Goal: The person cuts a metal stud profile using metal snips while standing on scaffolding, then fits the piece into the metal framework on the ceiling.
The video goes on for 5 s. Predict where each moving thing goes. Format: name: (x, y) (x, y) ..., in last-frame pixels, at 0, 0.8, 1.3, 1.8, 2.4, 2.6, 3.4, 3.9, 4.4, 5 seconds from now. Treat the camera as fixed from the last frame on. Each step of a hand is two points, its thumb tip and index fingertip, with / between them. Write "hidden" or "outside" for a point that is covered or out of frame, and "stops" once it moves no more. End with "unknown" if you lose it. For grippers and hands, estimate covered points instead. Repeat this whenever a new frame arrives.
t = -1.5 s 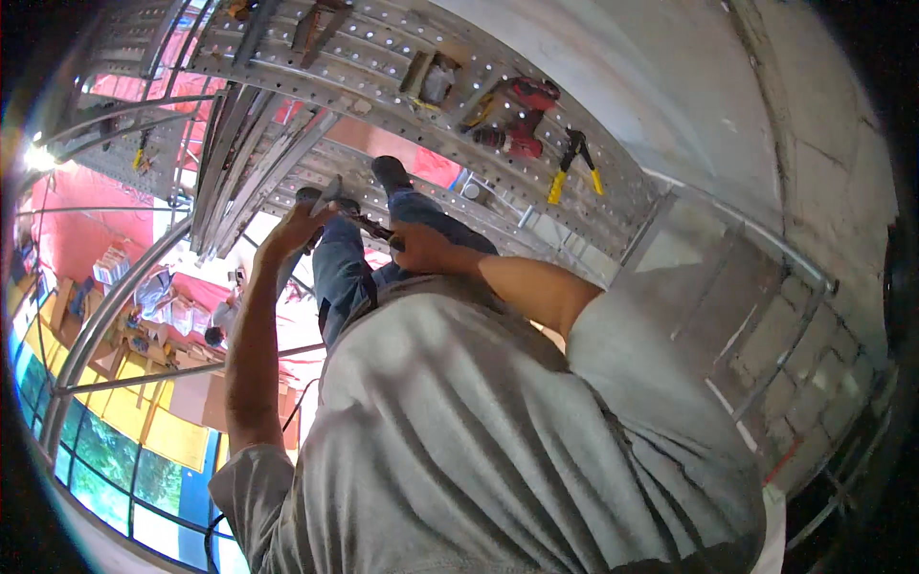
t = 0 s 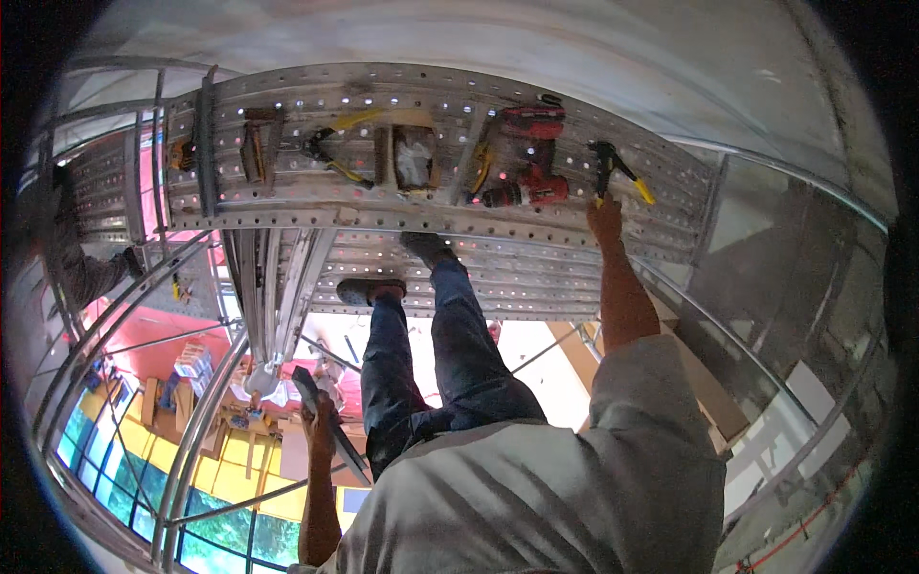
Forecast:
short grey metal stud profile: (329, 423) (321, 413) (331, 409) (327, 385) (399, 436) (442, 431) (476, 421) (478, 413) (478, 425) (479, 386)
black riveter with yellow grips: (612, 169) (553, 151) (451, 112) (461, 134) stops
left hand: (319, 396)/(321, 397) (312, 395)/(313, 384) (319, 387)/(323, 393) (323, 359)/(322, 358) (393, 416)/(386, 411) (441, 409)/(434, 411) (477, 404)/(466, 401) (481, 404)/(474, 405) (479, 410)/(472, 409) (491, 380)/(475, 378)
right hand: (594, 201)/(604, 194) (505, 194)/(529, 173) (425, 160)/(442, 149) (567, 285)/(569, 280) (599, 229)/(622, 220) (604, 232)/(614, 226) (587, 230)/(591, 226) (592, 225)/(594, 220) (553, 167)/(558, 161) (632, 245)/(639, 234)

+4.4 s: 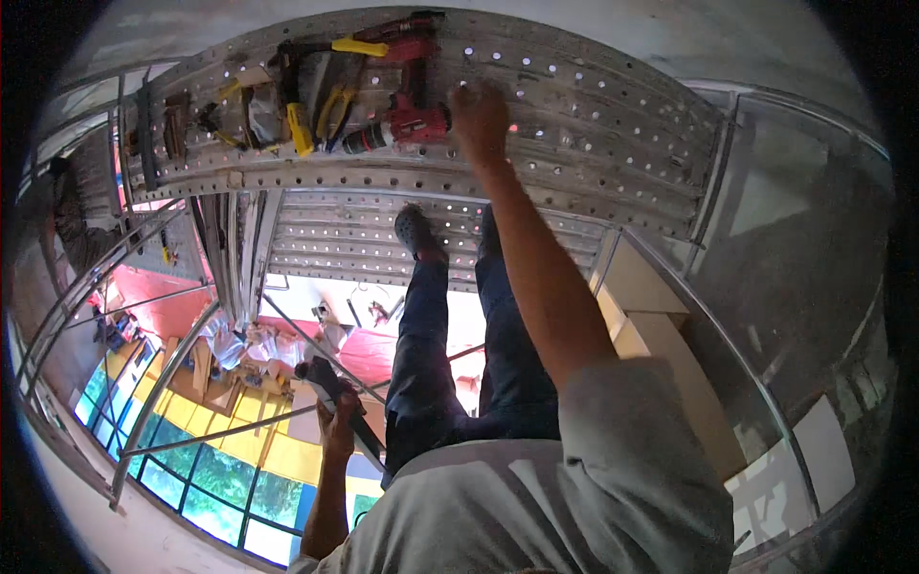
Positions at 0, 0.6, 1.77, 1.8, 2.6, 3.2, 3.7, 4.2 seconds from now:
short grey metal stud profile: (345, 410) (358, 366) (372, 343) (369, 343) (358, 362) (373, 336) (398, 322) (385, 439)
left hand: (344, 393)/(345, 390) (371, 361)/(362, 356) (390, 346)/(381, 333) (386, 343)/(378, 333) (367, 366)/(357, 331) (391, 333)/(375, 306) (425, 328)/(404, 296) (404, 426)/(390, 417)
right hand: (452, 97)/(465, 90) (601, 204)/(611, 189) (638, 197)/(658, 183) (637, 197)/(658, 182) (487, 128)/(507, 94) (589, 173)/(608, 154) (582, 171)/(597, 153) (477, 31)/(484, 15)

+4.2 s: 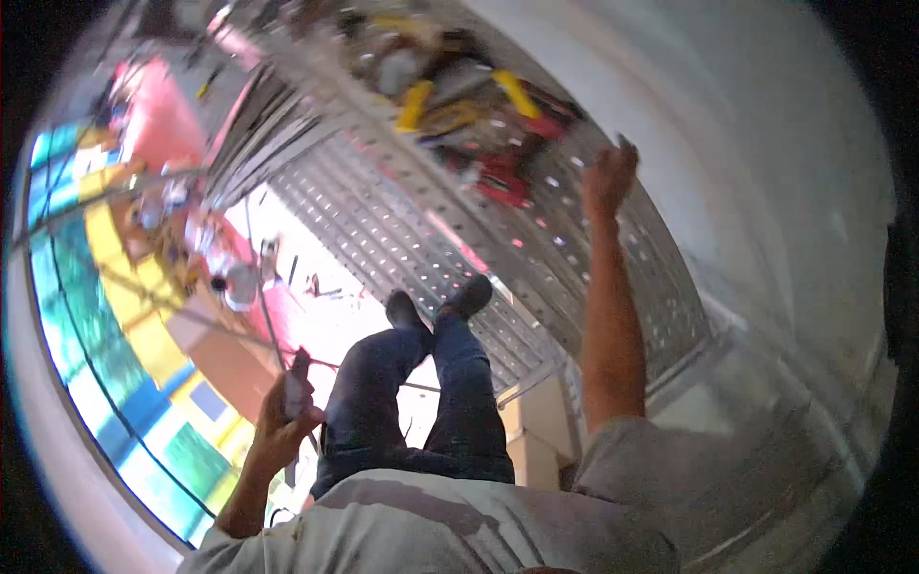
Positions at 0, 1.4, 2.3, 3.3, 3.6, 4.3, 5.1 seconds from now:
short grey metal stud profile: (294, 409) (364, 346) (450, 411) (471, 420) (474, 412) (481, 440) (486, 437)
black riveter with yellow grips: (459, 75) (459, 75) (459, 75) (452, 59) (474, 51) outside outside
left hand: (321, 410)/(308, 393) (361, 333)/(355, 328) (457, 398)/(449, 379) (472, 406)/(457, 387) (478, 397)/(464, 379) (474, 429)/(460, 414) (483, 432)/(473, 416)
right hand: (598, 151)/(612, 144) (549, 133)/(562, 121) (487, 50)/(509, 35) (486, 44)/(498, 42) (511, 36)/(521, 38) outside outside

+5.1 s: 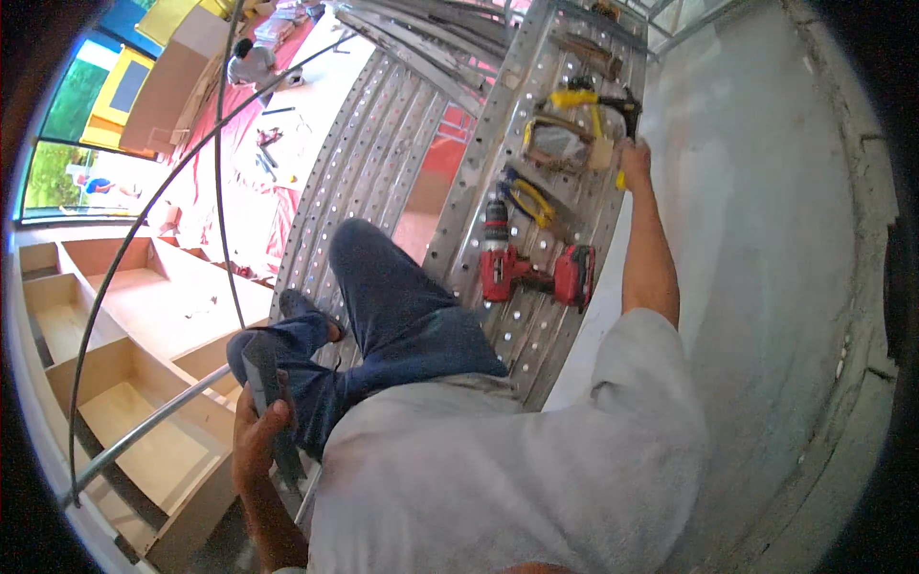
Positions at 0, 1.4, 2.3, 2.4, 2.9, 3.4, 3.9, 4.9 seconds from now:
short grey metal stud profile: (273, 409) (275, 410) (277, 439) (278, 432) (234, 370) (239, 374) (254, 381) (261, 378)
yellow-handled metal snips: (582, 93) (582, 93) (598, 71) (636, 69) (449, 231) (336, 286) (331, 287) (344, 316)
black riveter with yellow grips: (615, 115) (536, 222) stops
left hand: (279, 404)/(278, 380) (290, 393)/(286, 367) (291, 422)/(285, 396) (291, 421)/(287, 393) (244, 351)/(231, 320) (265, 353)/(236, 337) (259, 353)/(243, 333) (288, 347)/(251, 335)
right hand: (624, 138)/(624, 141) (616, 122)/(624, 115) (615, 96)/(616, 97) (641, 100)/(640, 92) (471, 246)/(482, 236) (386, 313)/(369, 270) (377, 314)/(347, 283) (380, 329)/(343, 291)

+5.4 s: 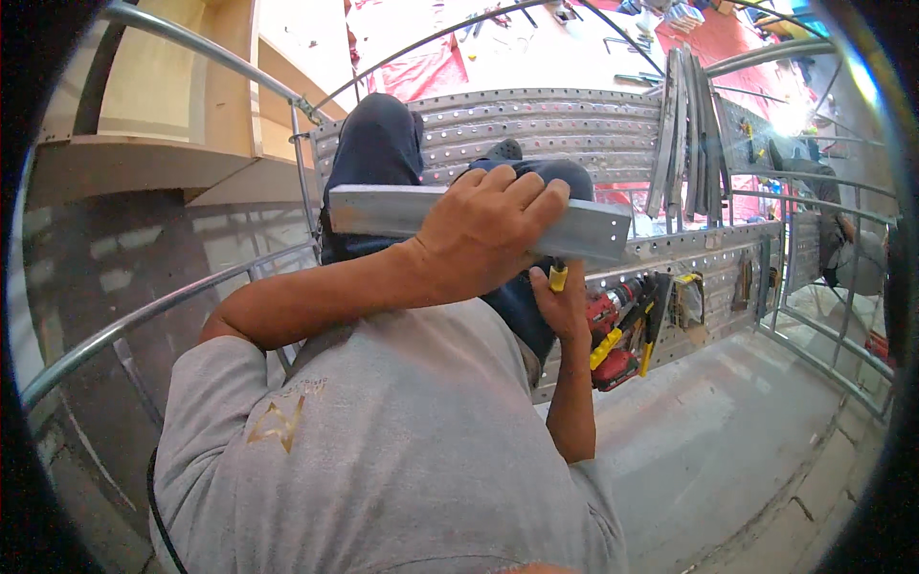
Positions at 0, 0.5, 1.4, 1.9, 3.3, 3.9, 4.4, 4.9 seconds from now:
short grey metal stud profile: (481, 218) (474, 216) (495, 155) (489, 143) (460, 115) (435, 143) (419, 123) (458, 165)
yellow-handled metal snips: (557, 273) (555, 269) (548, 209) (543, 190) (547, 183) (574, 198) (584, 198) (566, 388)
left hand: (526, 241)/(557, 191) (539, 246)/(547, 186) (534, 182)/(529, 140) (521, 165)/(515, 125) (509, 128)/(500, 111) (492, 137)/(482, 134) (469, 116)/(466, 113) (489, 169)/(483, 165)
right hand: (534, 271)/(553, 249) (535, 269)/(565, 231) (538, 233)/(552, 205) (534, 213)/(550, 197) (537, 233)/(552, 194) (546, 233)/(559, 206) (564, 239)/(579, 212) (547, 404)/(547, 400)

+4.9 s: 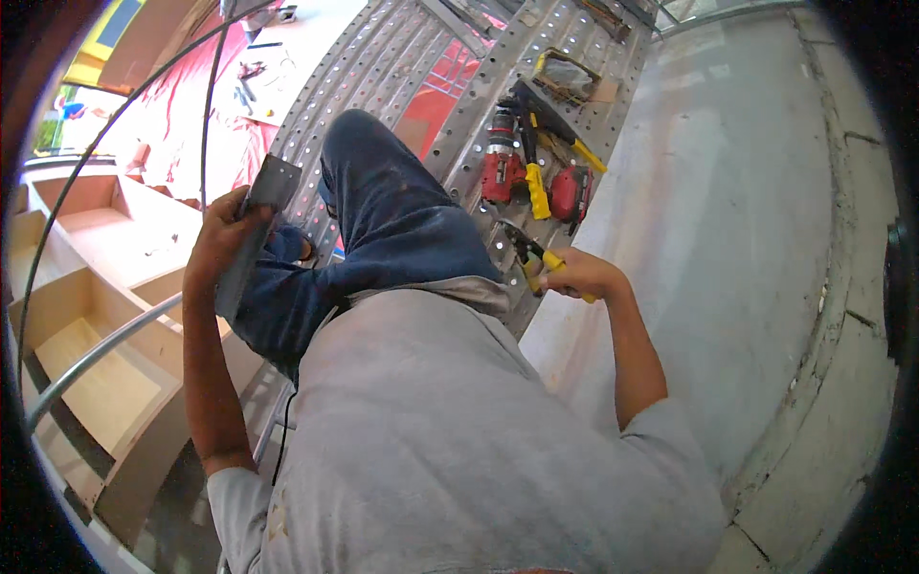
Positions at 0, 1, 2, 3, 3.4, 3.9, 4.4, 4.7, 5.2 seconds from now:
short grey metal stud profile: (254, 232) (250, 239) (238, 228) (243, 223) (243, 226) (241, 231) (317, 182) (391, 186) (379, 243)
yellow-handled metal snips: (537, 257) (518, 248) (518, 248) (518, 248) (518, 248) (518, 248) hidden hidden hidden
black riveter with yellow grips: (546, 143) (550, 129) (588, 52) stops
yellow and blue pliers: (551, 149) (551, 149) (551, 149) (533, 116) (531, 116) (573, 82) (407, 166) (416, 170) (432, 179)
left hand: (270, 209)/(271, 208) (262, 214)/(263, 210) (255, 211)/(249, 205) (247, 220)/(247, 210) (250, 222)/(247, 218) (246, 232)/(246, 225) (343, 170)/(361, 120) (435, 177)/(453, 142) (411, 265)/(478, 225)
right hand: (540, 284)/(542, 279) (530, 147)/(543, 147) (582, 75)/(591, 79) (550, 136)/(566, 126) (544, 144)/(560, 131) (569, 117)/(576, 101) (397, 173)/(395, 144) (411, 175)/(414, 147) (472, 158)/(436, 157)

